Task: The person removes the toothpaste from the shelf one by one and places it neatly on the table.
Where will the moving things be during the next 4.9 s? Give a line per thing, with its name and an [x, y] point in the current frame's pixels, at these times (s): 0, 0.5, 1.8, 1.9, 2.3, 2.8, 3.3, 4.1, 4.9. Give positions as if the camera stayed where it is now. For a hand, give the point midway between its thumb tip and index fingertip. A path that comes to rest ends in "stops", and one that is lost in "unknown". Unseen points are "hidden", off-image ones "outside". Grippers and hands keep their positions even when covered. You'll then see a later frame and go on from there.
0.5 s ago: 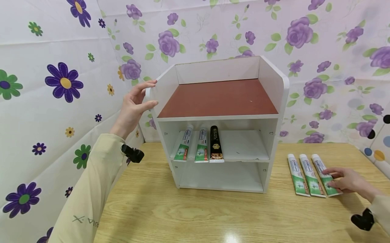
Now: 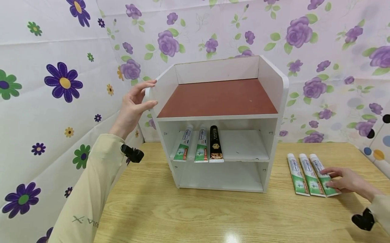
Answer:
right hand: [318, 177] [318, 177] [305, 159] [301, 157] [284, 155] [276, 159] [250, 163] [217, 148] [208, 148]

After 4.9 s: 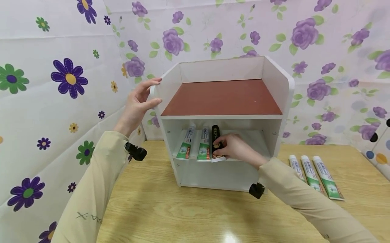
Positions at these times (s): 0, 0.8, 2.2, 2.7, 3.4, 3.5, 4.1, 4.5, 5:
black toothpaste tube: [217, 143] [222, 142] [253, 181] [280, 186] [314, 191] [319, 191] [324, 179] [334, 173] [343, 176]
right hand: [211, 148] [219, 145] [264, 178] [290, 181] [320, 188] [324, 188] [325, 182] [326, 176] [335, 178]

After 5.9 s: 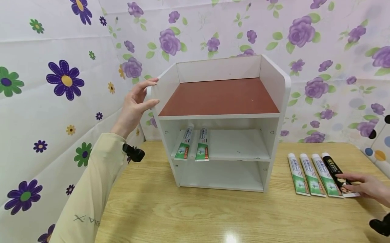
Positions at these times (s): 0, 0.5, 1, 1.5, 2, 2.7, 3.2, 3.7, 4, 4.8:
right hand: [332, 179] [332, 180] [338, 182] [327, 168] [296, 160] [255, 162] [226, 149] [209, 144] [202, 146] [196, 149]

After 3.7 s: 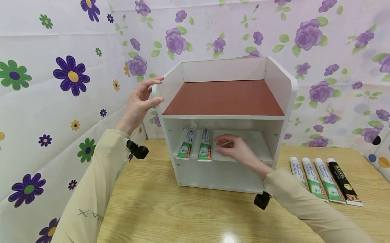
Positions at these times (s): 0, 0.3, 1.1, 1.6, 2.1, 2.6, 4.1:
green and white toothpaste tube: [205, 143] [205, 143] [205, 143] [203, 144] [210, 144] [219, 151] [252, 188]
right hand: [212, 144] [206, 146] [199, 149] [198, 149] [208, 148] [220, 156] [262, 186]

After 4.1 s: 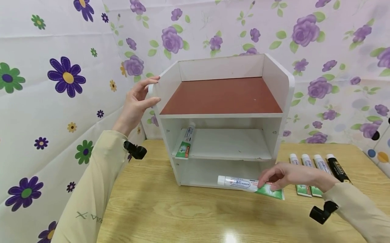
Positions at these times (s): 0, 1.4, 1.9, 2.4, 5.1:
green and white toothpaste tube: [251, 186] [305, 187] [313, 185] [310, 178] hidden
right hand: [261, 185] [314, 185] [321, 186] [313, 183] unknown

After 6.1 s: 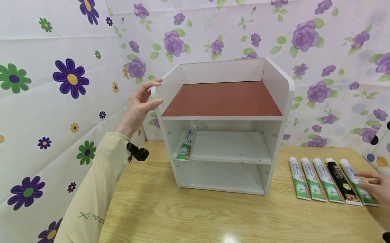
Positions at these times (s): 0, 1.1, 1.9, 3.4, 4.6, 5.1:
right hand: [345, 175] [285, 172] [251, 171] [188, 147] [179, 148] [184, 149]

